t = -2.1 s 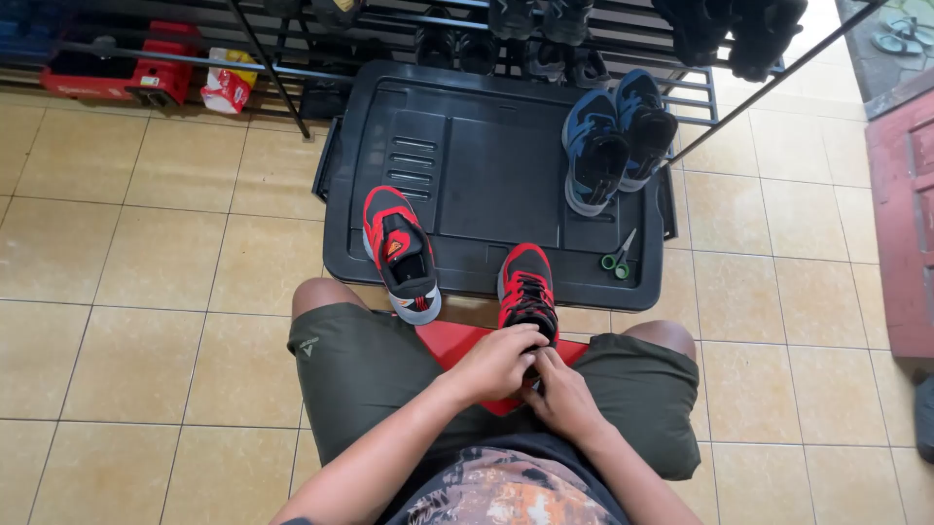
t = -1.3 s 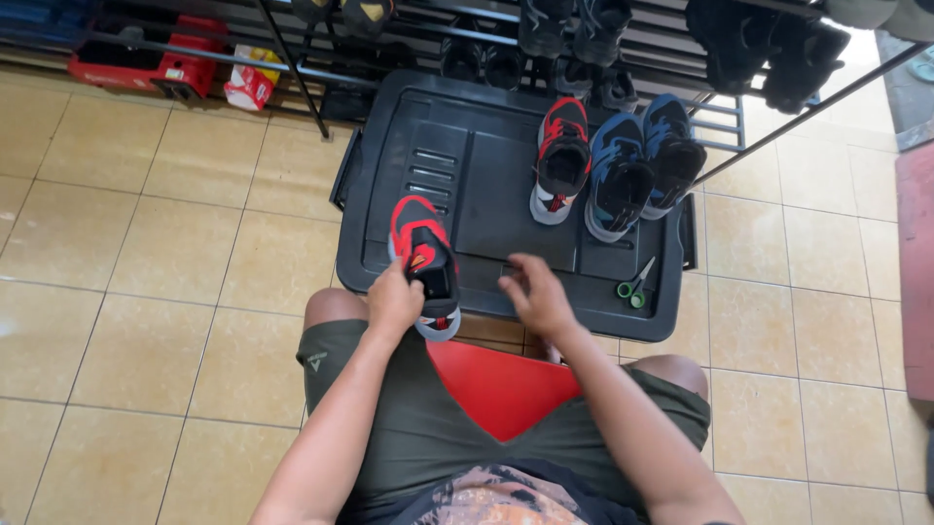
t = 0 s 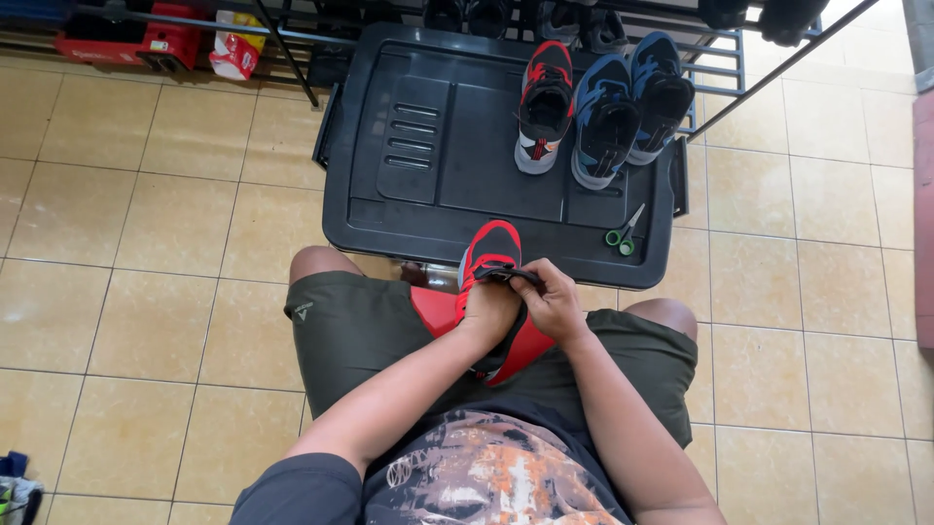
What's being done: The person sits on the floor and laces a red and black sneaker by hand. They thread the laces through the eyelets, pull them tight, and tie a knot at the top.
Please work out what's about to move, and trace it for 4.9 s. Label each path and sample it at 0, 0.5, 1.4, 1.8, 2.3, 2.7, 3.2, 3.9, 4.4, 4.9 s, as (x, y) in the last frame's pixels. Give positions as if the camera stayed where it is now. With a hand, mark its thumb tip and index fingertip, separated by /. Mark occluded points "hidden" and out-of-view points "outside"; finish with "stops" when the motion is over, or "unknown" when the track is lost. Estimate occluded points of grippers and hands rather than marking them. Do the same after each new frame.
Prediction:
red and black sneaker: (489, 270) (488, 306) (478, 296) (478, 296) (478, 296) (478, 296) (478, 296) (478, 296) (490, 298) (490, 297)
black shoelace: hidden (497, 294) (432, 264) (571, 282) (509, 285) (458, 287) (243, 373) (464, 307) (488, 318) (514, 330)
left hand: (507, 290)/(507, 297) (483, 300)/(487, 284) (395, 262)/(421, 256) (203, 282)/(233, 291) (524, 296)/(529, 262) (292, 267)/(306, 263) (373, 330)/(382, 325) (366, 285)/(353, 263) (460, 304)/(487, 293) (413, 349)/(408, 360)
right hand: (514, 279)/(520, 276) (524, 280)/(524, 261) (582, 270)/(582, 268) (639, 265)/(627, 267) (518, 287)/(510, 282) (622, 306)/(630, 317) (472, 333)/(450, 293) (517, 315)/(531, 256) (522, 317)/(513, 315) (562, 344)/(561, 350)

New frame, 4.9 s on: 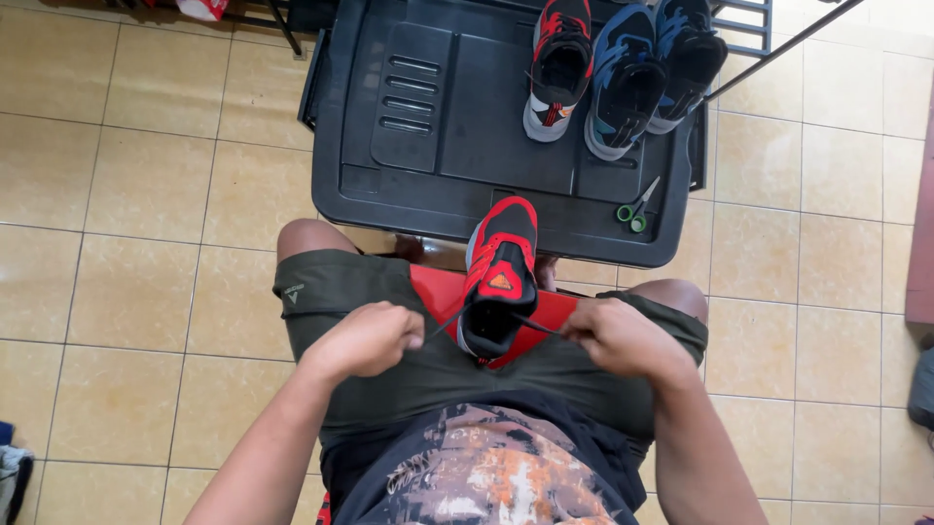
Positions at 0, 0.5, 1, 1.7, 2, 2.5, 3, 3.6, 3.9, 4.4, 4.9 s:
red and black sneaker: (499, 279) (499, 279) (499, 279) (507, 286) (515, 285) (518, 281) (520, 285) (496, 276) (506, 308) (501, 290) (505, 289)
black shoelace: (525, 321) (522, 260) (485, 199) (409, 174) (410, 173) (408, 171) (408, 172) (477, 263) (578, 304) (595, 379) (590, 351)
left hand: (417, 340)/(411, 350) (529, 277)/(540, 238) (391, 139)/(390, 148) (518, 256)/(509, 233) (516, 259)/(509, 248) (513, 247)/(512, 247) (519, 245)/(515, 244) (555, 462)/(544, 456) (581, 288)/(579, 293) (509, 261)/(516, 247) (503, 230)/(481, 270)
right hand: (577, 337)/(576, 344) (531, 265)/(523, 252) (573, 262)/(574, 259) (528, 233)/(532, 226) (530, 231)/(533, 226) (530, 244)/(533, 237) (524, 244)/(530, 237) (524, 246)/(523, 238) (559, 325)/(539, 326) (714, 504)/(697, 520) (640, 456)/(622, 414)

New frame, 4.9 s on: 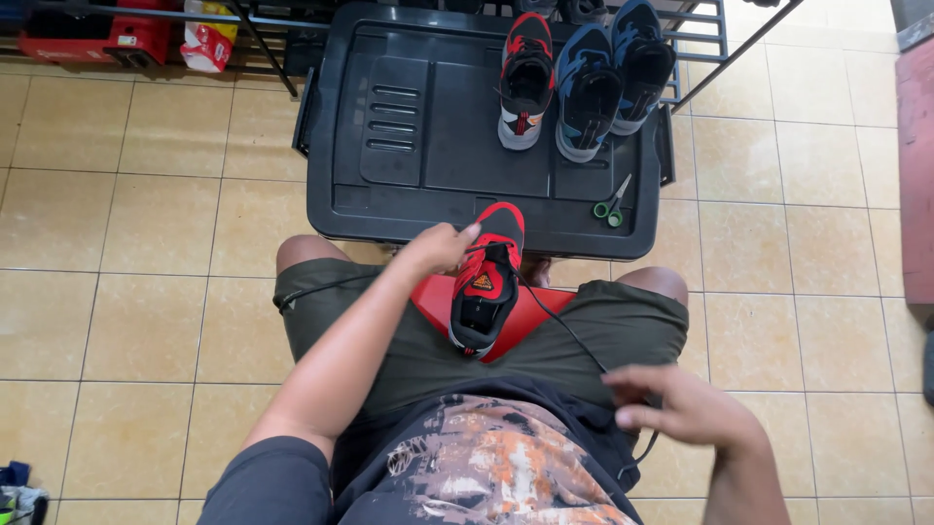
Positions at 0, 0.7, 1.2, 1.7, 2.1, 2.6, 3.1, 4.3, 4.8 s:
black shoelace: (566, 327) (476, 229) (578, 248) (535, 245) (525, 281) (527, 285) (527, 285) (463, 235) (472, 326)
left hand: (480, 225)/(463, 264) (454, 183)/(463, 196) (415, 178)/(424, 184) (491, 256)/(472, 241) (484, 257)/(470, 241) (482, 255)/(471, 244) (475, 247)/(479, 236) (518, 303)/(550, 311) (488, 440)/(496, 461)
right hand: (619, 419)/(602, 384) (524, 261)/(508, 264) (838, 330)/(823, 341) (563, 210)/(573, 214) (486, 230)/(484, 232) (481, 233)/(483, 227) (489, 236)/(492, 227) (566, 400)/(572, 408) (504, 292)/(498, 271)

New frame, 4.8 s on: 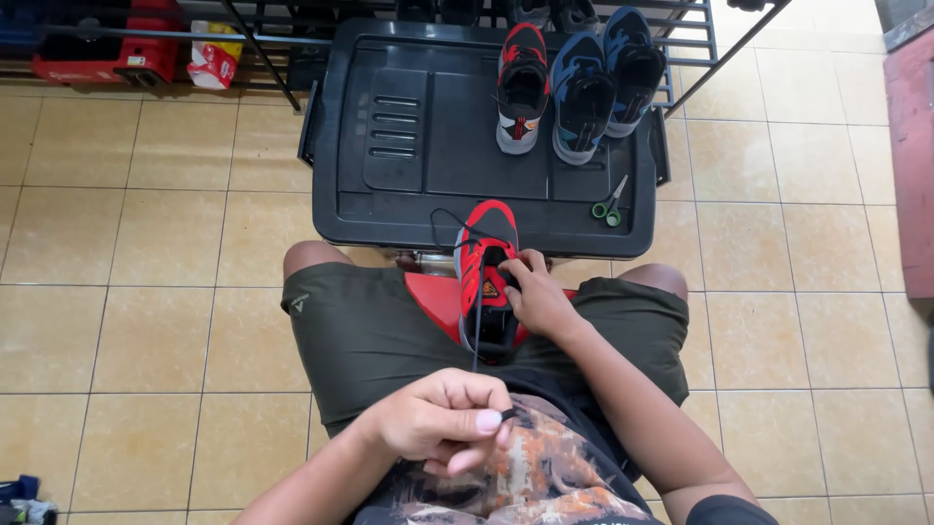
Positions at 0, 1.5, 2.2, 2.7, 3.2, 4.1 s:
red and black sneaker: (487, 281) (483, 253) (483, 253) (492, 280) (482, 262) (465, 290)
black shoelace: (479, 314) (531, 272) (498, 259) (483, 321) (520, 287) (469, 315)
left hand: (497, 421)/(505, 442) (521, 277)/(533, 289) (486, 262)/(499, 277) (494, 251)/(487, 217) (485, 287)/(550, 305) (447, 235)/(463, 217)
right hand: (507, 289)/(501, 269) (548, 262)/(544, 251) (484, 303)/(476, 311) (453, 403)/(452, 412) (562, 195)/(535, 211) (457, 373)/(462, 385)

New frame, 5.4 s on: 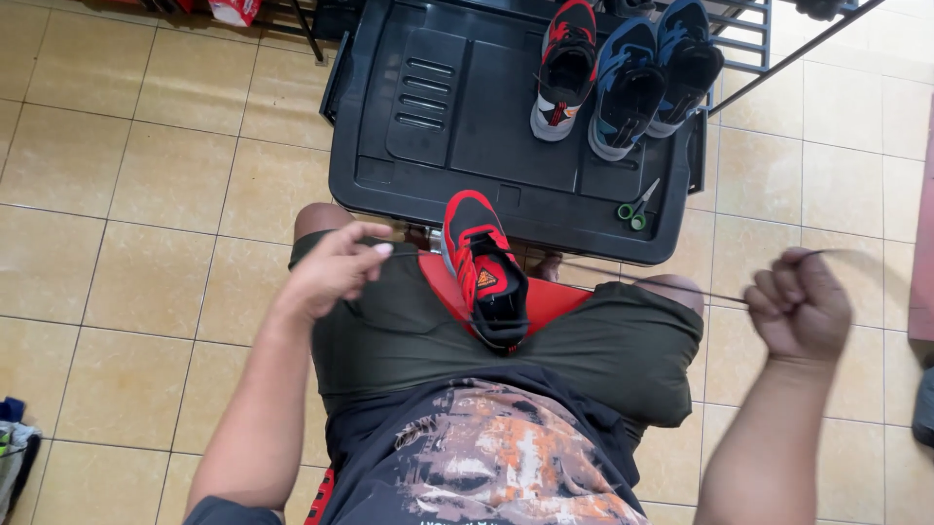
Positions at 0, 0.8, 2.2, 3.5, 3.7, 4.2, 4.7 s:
red and black sneaker: (483, 270) (498, 271) (512, 265) (508, 274) (506, 271) (515, 272) (514, 259)
black shoelace: (569, 262) (584, 256) (418, 236) (405, 268) (442, 253) (418, 251) (452, 245)
left hand: (389, 250)/(393, 237) (491, 254)/(506, 235) (522, 249)/(518, 242) (252, 314)/(246, 316) (353, 240)/(349, 228) (516, 247)/(511, 247) (516, 322)/(515, 324)
right hand: (805, 255)/(791, 258) (714, 224)/(726, 200) (535, 233)/(540, 234) (532, 234)/(532, 231) (541, 243)/(538, 240) (542, 245)/(534, 228) (547, 236)/(542, 217)

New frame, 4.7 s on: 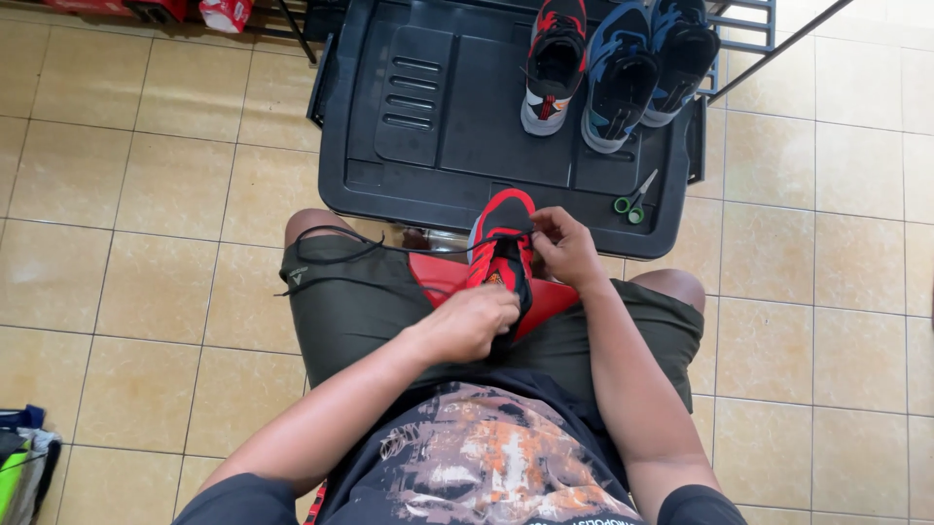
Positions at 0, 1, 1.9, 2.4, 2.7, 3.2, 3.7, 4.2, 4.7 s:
black shoelace: (438, 251) (500, 239) (442, 205) (483, 206) (477, 213) (467, 196) (460, 204) (472, 203) (476, 203)
left hand: (504, 327)/(502, 330) (485, 225)/(478, 255) (366, 172)/(374, 183) (431, 134)/(442, 143) (392, 152)/(401, 155) (500, 263)/(480, 244) (489, 257)/(480, 253) (487, 253)/(486, 224) (491, 254)/(496, 231)
right hand: (535, 237)/(530, 219) (514, 261)/(524, 229) (514, 255)/(523, 233) (525, 245)/(515, 248) (571, 280)/(565, 275) (488, 231)/(484, 220) (483, 243)/(473, 235) (502, 245)/(504, 229) (502, 248)/(505, 247)

